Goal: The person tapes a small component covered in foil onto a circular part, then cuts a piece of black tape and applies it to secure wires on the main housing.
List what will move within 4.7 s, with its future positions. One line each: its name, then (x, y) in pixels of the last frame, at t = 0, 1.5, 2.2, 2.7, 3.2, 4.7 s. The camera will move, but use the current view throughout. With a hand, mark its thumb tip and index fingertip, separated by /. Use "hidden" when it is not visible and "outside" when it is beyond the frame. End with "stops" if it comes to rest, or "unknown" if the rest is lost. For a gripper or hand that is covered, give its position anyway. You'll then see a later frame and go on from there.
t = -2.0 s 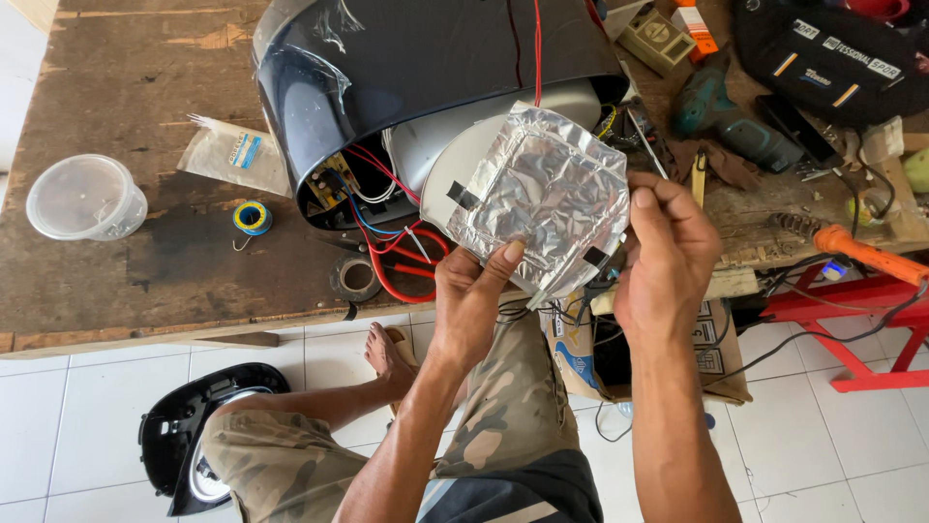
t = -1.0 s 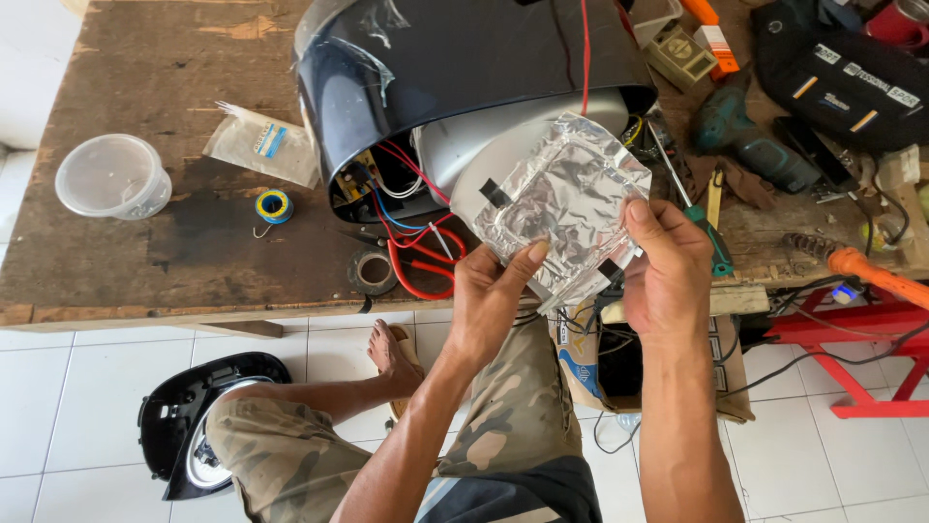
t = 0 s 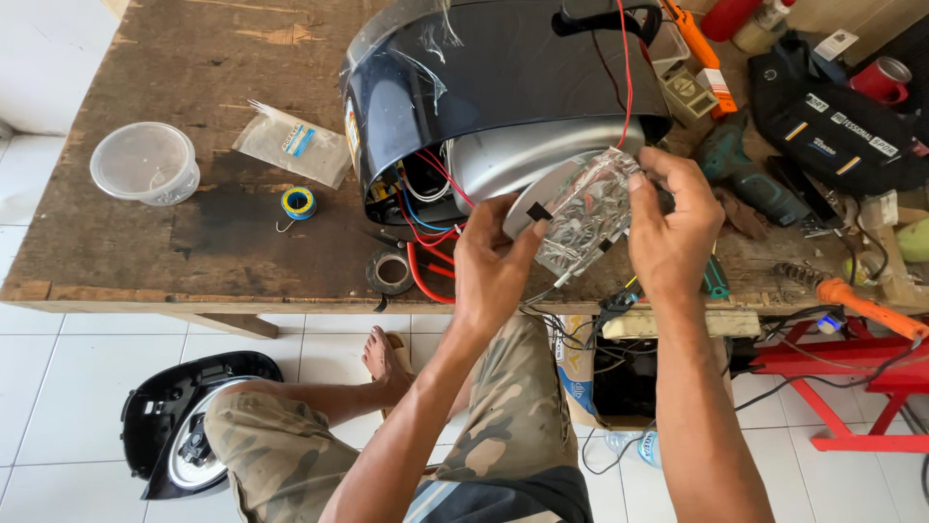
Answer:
red-handled scissors: (424, 259) (424, 259) (444, 276) (467, 368) (422, 306) (467, 364)
small piece of black tape: hidden hidden (378, 316) (375, 327) (390, 326) (368, 333)
roll of black tape: (389, 272) (389, 272) (389, 272) (389, 272) (388, 291) (388, 295)
left hand: (551, 236)/(527, 212) (377, 333)/(364, 318) (384, 331)/(380, 328) (384, 342)/(380, 328) (396, 344)/(392, 338) (358, 357)/(366, 348)
right hand: (638, 185)/(642, 164) (563, 279)/(559, 271) (468, 308)/(453, 263) (462, 397)/(452, 354) (414, 327)/(400, 288) (455, 383)/(440, 349)

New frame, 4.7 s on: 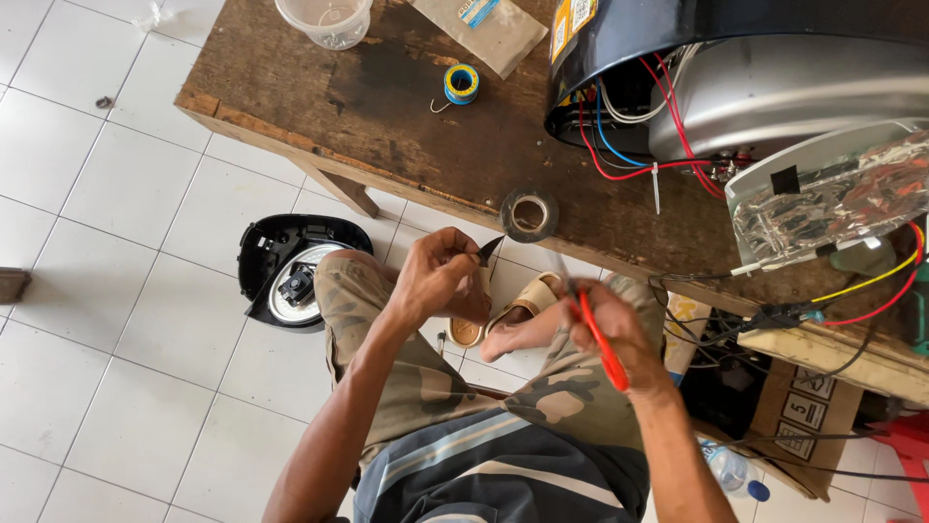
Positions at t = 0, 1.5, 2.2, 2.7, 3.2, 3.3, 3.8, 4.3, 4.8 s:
foil-covered round metal plate: (827, 196) (827, 196) (827, 196) (827, 196) (827, 196) (827, 196) (850, 205) (862, 208) (867, 209)
red-handled scissors: (592, 320) (641, 209) stops
small piece of black tape: (489, 248) (539, 271) (646, 306) (658, 332) (694, 347) (732, 337) (734, 326) (772, 272) (774, 269)
left hand: (473, 269)/(481, 262) (531, 286)/(529, 282) (636, 317)/(639, 314) (628, 344)/(636, 339) (637, 342)/(642, 344) (646, 320)/(649, 312) (762, 247)/(731, 270) (767, 269)/(752, 287) (774, 271)/(762, 297)
right hand: (574, 334)/(562, 292) (614, 226)/(627, 181) (662, 343)/(688, 314) (681, 346)/(670, 330) (709, 356)/(700, 344) (739, 348)/(733, 334) (753, 335)/(746, 331) (785, 282)/(763, 298) (780, 274)/(755, 290)

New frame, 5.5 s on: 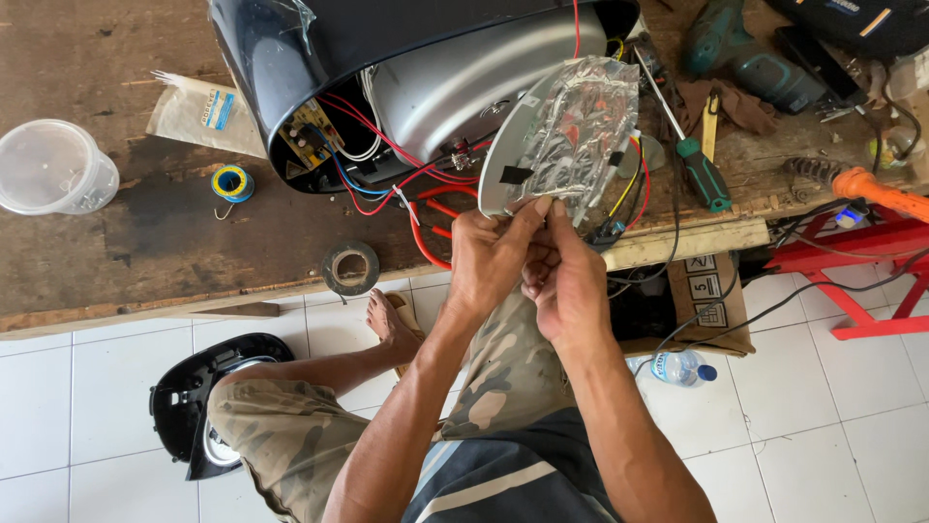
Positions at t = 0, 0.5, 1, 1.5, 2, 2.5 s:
left hand: (550, 217)/(557, 234) (542, 214)/(552, 228) (537, 219)/(543, 232) (535, 220)/(533, 250) (553, 219)/(554, 216) (546, 218)/(552, 251)
right hand: (562, 211)/(532, 243) (549, 248)/(552, 230) (555, 236)/(543, 225) (562, 249)/(543, 235) (557, 230)/(568, 239) (570, 242)/(579, 222)

